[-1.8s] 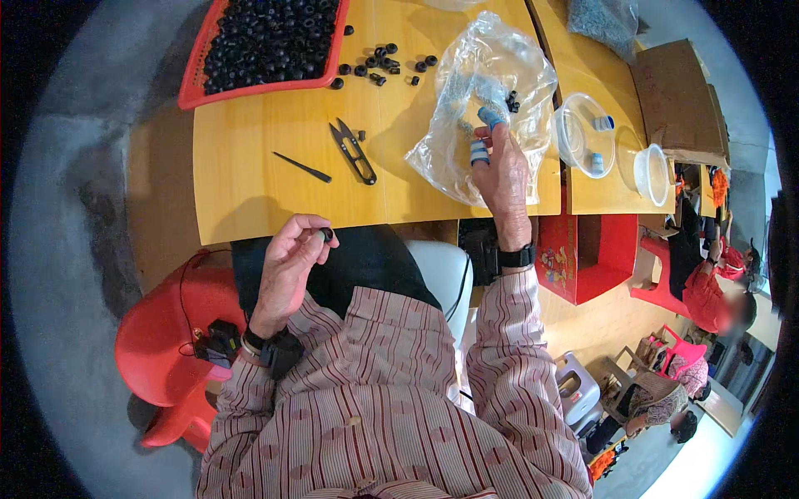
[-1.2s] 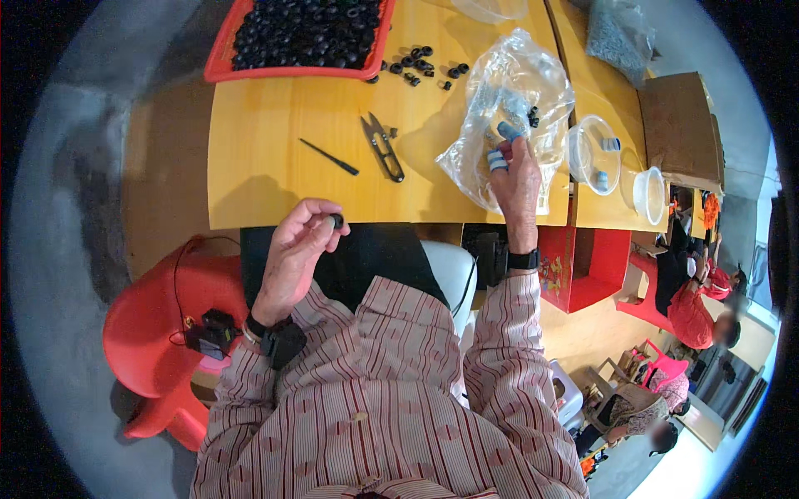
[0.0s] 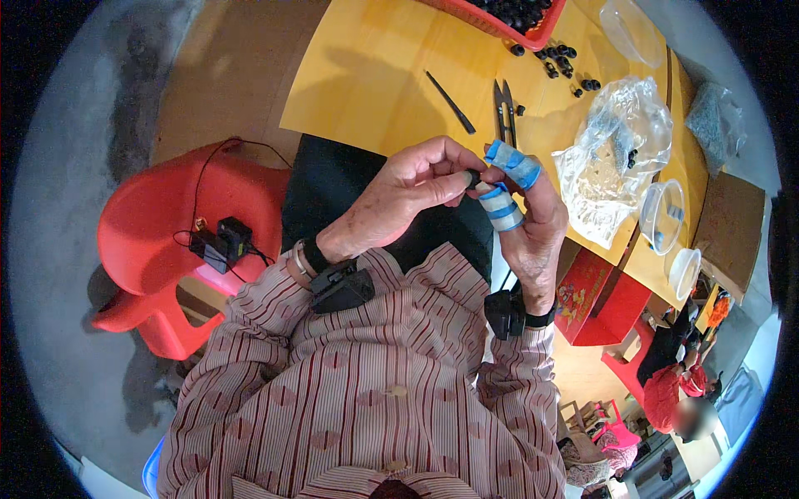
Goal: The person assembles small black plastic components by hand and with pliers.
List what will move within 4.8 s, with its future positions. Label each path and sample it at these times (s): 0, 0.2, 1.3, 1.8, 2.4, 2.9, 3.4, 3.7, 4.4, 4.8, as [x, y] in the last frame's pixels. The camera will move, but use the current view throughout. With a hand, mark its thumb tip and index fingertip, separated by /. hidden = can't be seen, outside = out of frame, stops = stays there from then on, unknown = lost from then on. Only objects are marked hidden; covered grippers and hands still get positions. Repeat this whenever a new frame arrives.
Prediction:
black plastic cord-lock housing: [472, 178] [471, 176] [441, 176] [439, 171] [451, 146] [444, 144] [454, 165] [458, 172] [458, 189] [454, 193]
small black plastic plunger: [519, 110] [519, 110] [519, 110] [496, 130] [462, 160] [456, 161] [473, 179] [477, 178] [467, 193] [459, 198]
left hand: [464, 177]/[478, 170] [461, 176]/[477, 166] [433, 181]/[443, 172] [432, 175]/[441, 163] [451, 148]/[455, 135] [444, 152]/[447, 135] [448, 169]/[457, 152] [452, 177]/[462, 160] [449, 192]/[460, 178] [444, 187]/[457, 176]
right hand: [481, 193]/[492, 151] [482, 188]/[491, 149] [549, 119]/[550, 96] [528, 119]/[528, 97] [484, 183]/[481, 123] [472, 175]/[494, 129] [474, 186]/[498, 147] [485, 187]/[503, 147] [471, 199]/[480, 167] [467, 214]/[470, 167]

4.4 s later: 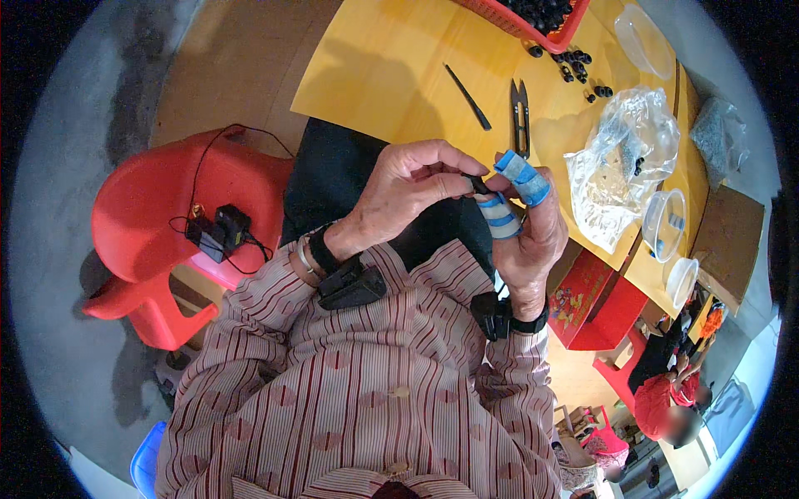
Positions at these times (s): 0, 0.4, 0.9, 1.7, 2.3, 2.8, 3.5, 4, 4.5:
black plastic cord-lock housing: [474, 183] [469, 188] [464, 182] [464, 181] [465, 195] [458, 192] [452, 193] [447, 194] [450, 201]
small black plastic plunger: [484, 188] [475, 193] [466, 192] hidden hidden hidden hidden hidden hidden
left hand: [465, 186]/[477, 173] [461, 180]/[473, 171] [461, 181]/[467, 172] [463, 184]/[465, 169] [460, 194]/[469, 182] [454, 191]/[462, 176] [449, 198]/[447, 158] [444, 209]/[449, 163] [439, 215]/[456, 178]
right hand: [487, 195]/[501, 162] [481, 210]/[490, 161] [471, 208]/[488, 155] [473, 207]/[494, 158] [448, 214]/[476, 162] [444, 213]/[472, 166] [449, 212]/[463, 174] [459, 222]/[459, 183] [448, 220]/[456, 185]

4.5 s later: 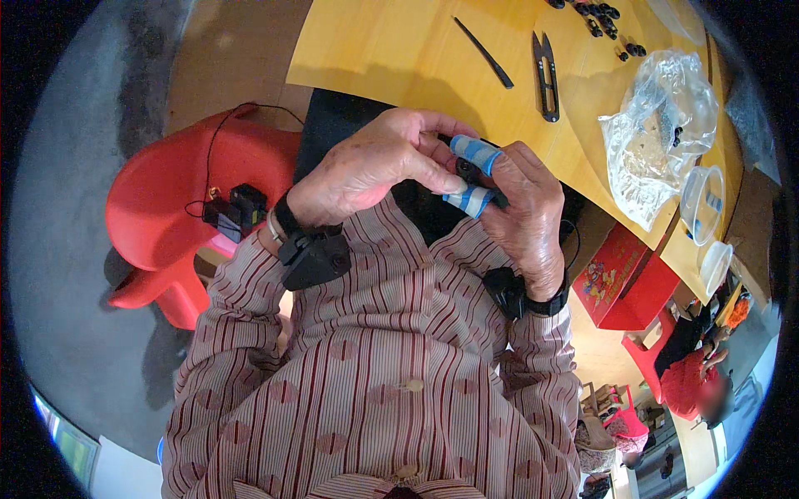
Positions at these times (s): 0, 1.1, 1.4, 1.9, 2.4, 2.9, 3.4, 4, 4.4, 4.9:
black plastic cord-lock housing: [466, 170] [463, 180] [462, 181] [460, 184] [453, 195] [450, 203] [447, 210] [494, 210] [523, 230] hidden
left hand: [453, 186]/[473, 143] [456, 181]/[480, 134] [456, 185]/[475, 138] [453, 191]/[472, 139] [444, 236]/[472, 160] [441, 239]/[468, 166] [441, 240]/[458, 180] [453, 217]/[494, 167] [445, 187]/[477, 149] [430, 185]/[459, 160]
right hand: [465, 192]/[472, 151] [453, 203]/[468, 157] [451, 203]/[467, 159] [446, 208]/[458, 167] [446, 219]/[461, 187] [444, 224]/[464, 200] [444, 227]/[463, 207] [481, 225]/[505, 203] [507, 234]/[532, 215] [598, 255]/[605, 242]

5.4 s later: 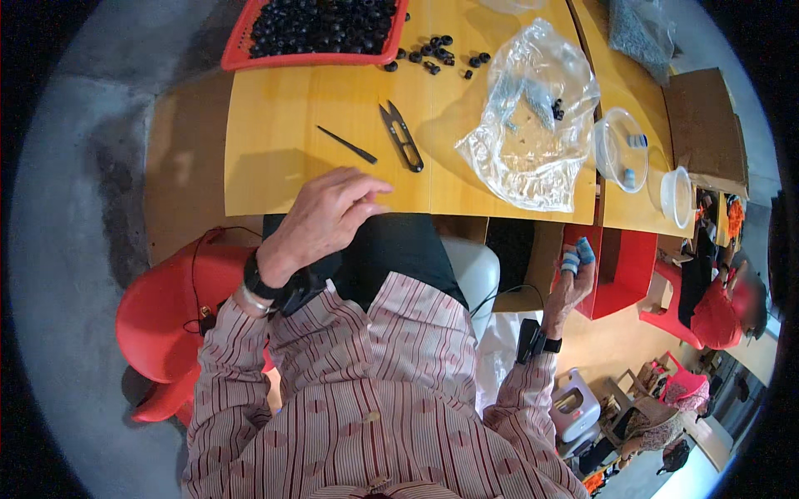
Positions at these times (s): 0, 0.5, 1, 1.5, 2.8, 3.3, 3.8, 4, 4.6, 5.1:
black plastic cord-lock housing: [474, 61] [474, 61] [458, 81] [436, 109] [379, 203] [394, 212] [391, 215] [388, 215] [376, 200] [378, 183]
left hand: [374, 208]/[381, 192] [467, 80]/[465, 65] [465, 67]/[476, 57] [439, 114]/[443, 98] [383, 219]/[387, 192] [395, 228]/[401, 201] [396, 231]/[402, 205] [391, 230]/[399, 204] [379, 213]/[386, 192] [377, 193]/[382, 176]
right hand: [571, 257]/[577, 240] [551, 248]/[555, 227] [560, 211]/[564, 186] [524, 150]/[525, 118] [537, 146]/[530, 120] [439, 198]/[432, 153] [404, 216]/[400, 174] [404, 217]/[400, 179] [414, 208]/[394, 186] [479, 84]/[472, 59]

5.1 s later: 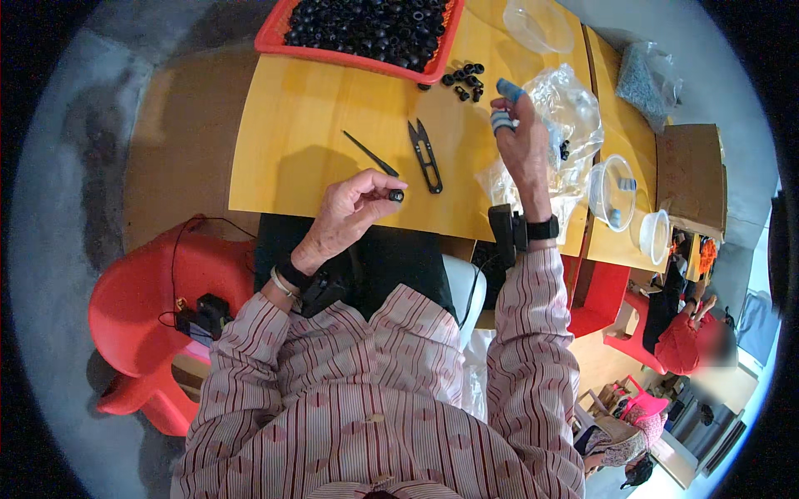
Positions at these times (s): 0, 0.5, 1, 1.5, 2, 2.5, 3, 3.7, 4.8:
black plastic cord-lock housing: [396, 196] [395, 196] [393, 193] [402, 223] [407, 230] [403, 235] [402, 241] [399, 248] [404, 255]
small black plastic plunger: hidden hidden [444, 161] [418, 221] [416, 231] [417, 239] [414, 246] [411, 250] hidden
left hand: [394, 206]/[401, 190] [393, 208]/[399, 192] [394, 208]/[397, 190] [404, 239]/[400, 217] [406, 241]/[401, 223] [400, 242]/[398, 227] [397, 247]/[396, 234] [392, 251]/[397, 240] [387, 261]/[396, 252]
right hand: [502, 115]/[500, 91] [472, 108]/[472, 93] [453, 163]/[458, 128] [423, 230]/[432, 181] [424, 239]/[431, 190] [425, 249]/[424, 201] [436, 261]/[420, 233] [424, 254]/[418, 216] [413, 261]/[415, 208]

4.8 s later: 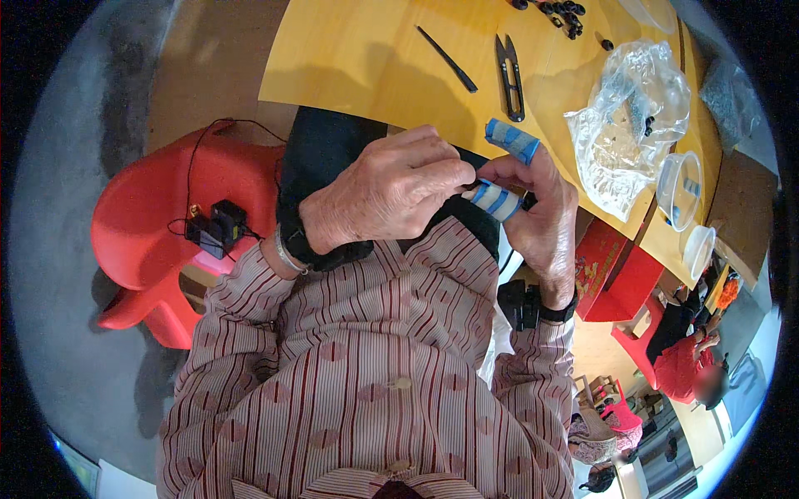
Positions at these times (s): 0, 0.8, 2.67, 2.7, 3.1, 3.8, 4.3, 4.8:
black plastic cord-lock housing: [471, 183] hidden hidden hidden hidden [431, 215] [429, 220] [423, 221]
left hand: [448, 186]/[463, 177] [452, 199]/[467, 189] [425, 220]/[443, 208] [425, 221]/[442, 208] [415, 224]/[435, 217] [427, 199]/[432, 169] [429, 216]/[438, 188] [422, 275]/[440, 187]
right hand: [477, 193]/[495, 131] [467, 220]/[466, 161] [431, 235]/[435, 211] [431, 236]/[434, 211] [418, 249]/[426, 209] [407, 245]/[426, 191] [407, 244]/[436, 214] [404, 247]/[433, 210]

